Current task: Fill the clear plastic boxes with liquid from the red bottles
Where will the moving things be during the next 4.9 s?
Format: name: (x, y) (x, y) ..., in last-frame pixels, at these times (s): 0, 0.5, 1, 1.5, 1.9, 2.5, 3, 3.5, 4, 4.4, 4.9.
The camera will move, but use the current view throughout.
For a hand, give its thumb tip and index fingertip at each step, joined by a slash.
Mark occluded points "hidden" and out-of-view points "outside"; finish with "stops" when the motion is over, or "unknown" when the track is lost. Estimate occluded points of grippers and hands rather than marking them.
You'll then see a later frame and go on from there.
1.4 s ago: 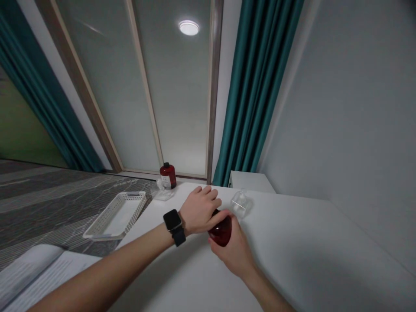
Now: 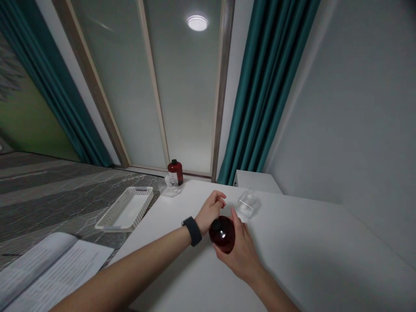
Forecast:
red bottle with black cap: (222, 235) (227, 222) (228, 224) (224, 229) (228, 232) (224, 229) (224, 230) (220, 220) (216, 217) (216, 216) (209, 206)
left hand: (220, 203)/(225, 199) (215, 204)/(220, 200) (234, 219)/(229, 192) (233, 224)/(232, 203) (218, 214)/(228, 211) (228, 247)/(225, 214) (227, 247)/(223, 215) (223, 234)/(213, 204) (206, 213)/(212, 202) (204, 210)/(211, 204) (193, 201)/(193, 207)
right hand: (218, 241)/(230, 208) (220, 229)/(240, 203) (219, 231)/(240, 204) (217, 236)/(237, 207) (222, 236)/(235, 205) (237, 220)/(241, 204) (233, 221)/(235, 203) (236, 220)/(233, 208) (230, 225)/(231, 207) (218, 229)/(230, 203) (205, 212)/(217, 190)

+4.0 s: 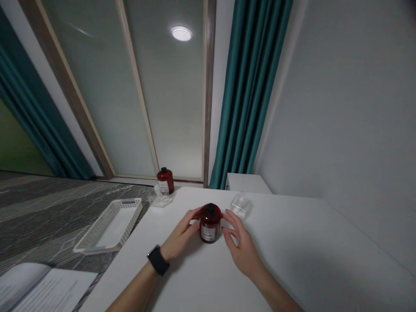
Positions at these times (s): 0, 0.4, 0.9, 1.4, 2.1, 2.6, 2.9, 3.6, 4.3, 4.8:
red bottle with black cap: (210, 224) (210, 223) (203, 213) (187, 189) (186, 188) (182, 184) (181, 184) (182, 184) (179, 182) (179, 182)
left hand: (200, 221)/(205, 208) (198, 218)/(204, 211) (185, 209)/(186, 215) (182, 226)/(187, 221) (182, 229)/(187, 220) (183, 229)/(187, 221) (183, 229)/(187, 221) (183, 229)/(187, 221) (182, 225)/(186, 221) (182, 221)/(186, 221)
right hand: (225, 230)/(224, 212) (212, 236)/(223, 208) (199, 220)/(209, 196) (182, 194)/(193, 177) (186, 202)/(192, 182) (183, 198)/(186, 181) (182, 198)/(185, 182) (181, 197)/(186, 182) (193, 205)/(190, 196) (211, 220)/(205, 219)

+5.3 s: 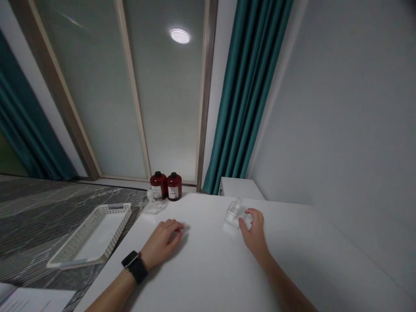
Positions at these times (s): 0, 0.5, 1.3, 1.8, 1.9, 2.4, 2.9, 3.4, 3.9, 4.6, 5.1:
clear plastic box: (235, 215) (235, 215) (194, 210) (172, 208) (171, 208) stops
left hand: (180, 233)/(184, 232) (181, 234)/(185, 234) (167, 220)/(164, 228) (145, 212)/(141, 200) (146, 213)/(142, 200) (146, 214)/(147, 208) (147, 213)/(148, 208) (146, 213)/(148, 208) (146, 214)/(148, 208) (142, 209)/(138, 199) (184, 216)/(188, 217)
right hand: (242, 218)/(244, 213) (239, 220)/(242, 211) (197, 216)/(199, 205) (175, 212)/(176, 203) (173, 211)/(174, 202) (170, 211)/(171, 200) (170, 212)/(171, 201) (171, 211)/(171, 200) (172, 211)/(172, 201) (185, 210)/(188, 195) (211, 219)/(209, 206)

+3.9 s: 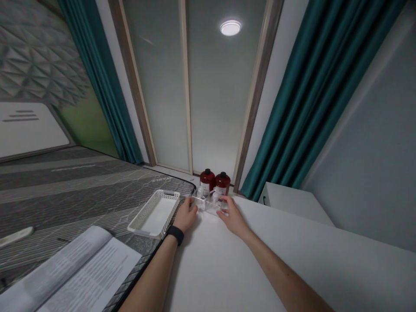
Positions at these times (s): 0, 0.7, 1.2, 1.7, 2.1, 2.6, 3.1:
left hand: (195, 207)/(196, 202) (193, 202)/(190, 191) (237, 223)/(240, 225) (270, 251)/(274, 252) (260, 259)/(268, 264) (260, 258)/(267, 263) (259, 258)/(267, 261)
right hand: (219, 211)/(219, 200) (234, 214)/(237, 198) (268, 235)/(265, 218) (295, 267)/(287, 253) (292, 280)/(279, 264) (294, 283)/(281, 269) (291, 282)/(278, 267)

